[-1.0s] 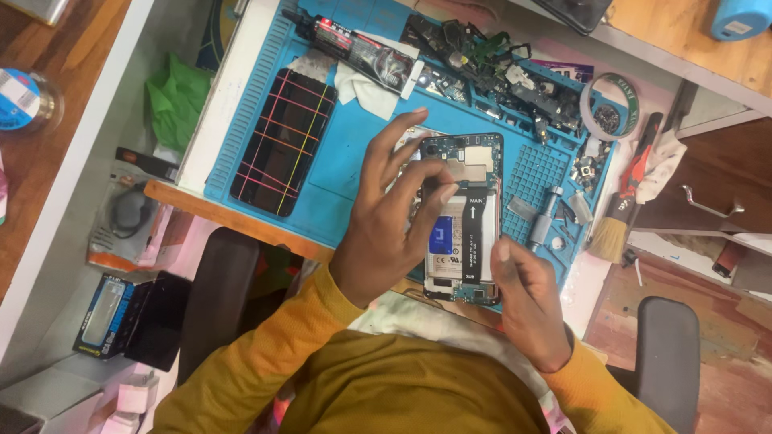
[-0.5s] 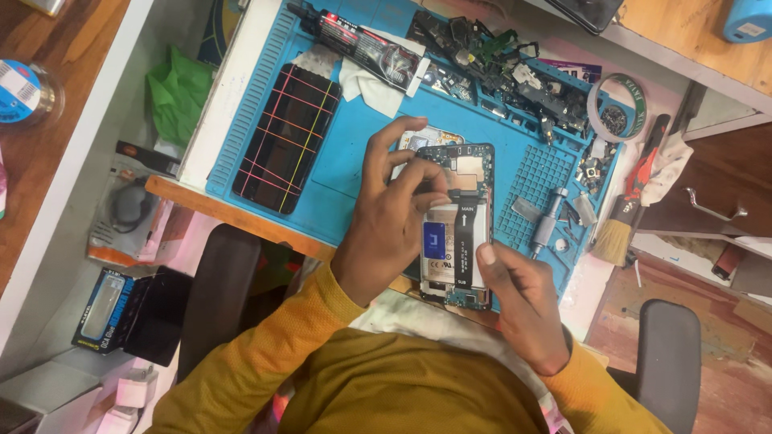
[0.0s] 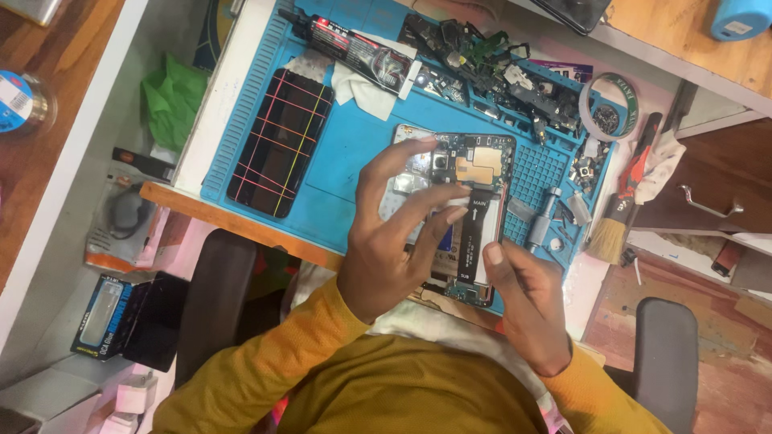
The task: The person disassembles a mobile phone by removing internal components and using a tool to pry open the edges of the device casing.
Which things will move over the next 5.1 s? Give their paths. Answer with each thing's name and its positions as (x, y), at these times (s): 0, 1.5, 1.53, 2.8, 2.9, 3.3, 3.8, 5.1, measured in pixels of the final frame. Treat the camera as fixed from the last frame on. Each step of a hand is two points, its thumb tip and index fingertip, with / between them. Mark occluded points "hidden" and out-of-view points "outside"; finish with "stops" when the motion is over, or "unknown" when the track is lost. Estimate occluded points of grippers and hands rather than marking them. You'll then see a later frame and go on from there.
opened phone with exposed battery and circuit board: (473, 218) (561, 195) (561, 195) (534, 189) (534, 189) (519, 188) (514, 181) (518, 177)
left hand: (458, 215)/(459, 194) (488, 271)/(495, 254) (487, 271)/(496, 254) (504, 280)/(475, 180) (504, 282)/(472, 180) (507, 290)/(474, 175) (504, 287)/(473, 169) (488, 266)/(471, 168)
right hand: (493, 248)/(479, 278) (534, 251)/(516, 229) (534, 252)/(516, 229) (543, 242)/(520, 221) (540, 245)/(521, 220) (541, 237)/(517, 223) (514, 249)/(509, 201) (495, 259)/(508, 196)

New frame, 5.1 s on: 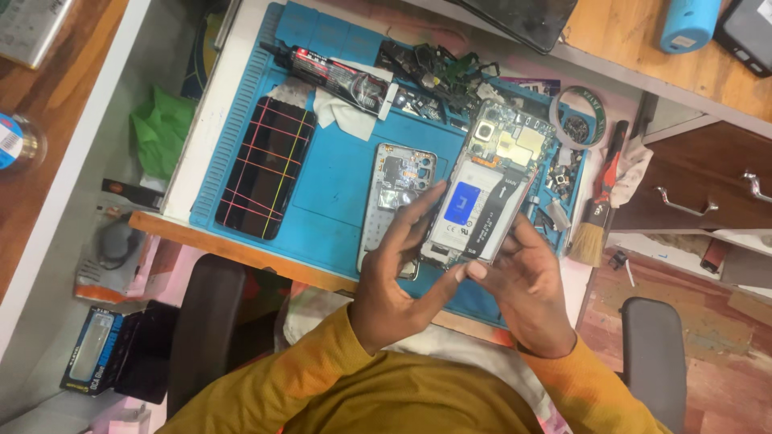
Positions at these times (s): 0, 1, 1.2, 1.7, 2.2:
opened phone with exposed battery and circuit board: (486, 187) (470, 268) (457, 279) (466, 271) (494, 308)
left hand: (464, 272)/(441, 182) (456, 275)/(463, 228) (452, 265)/(458, 234) (440, 260)/(456, 235) (461, 303)/(439, 192)
right hand: (473, 265)/(481, 205) (467, 326)/(480, 271) (446, 327)/(458, 284) (454, 325)/(472, 277) (515, 300)/(480, 322)

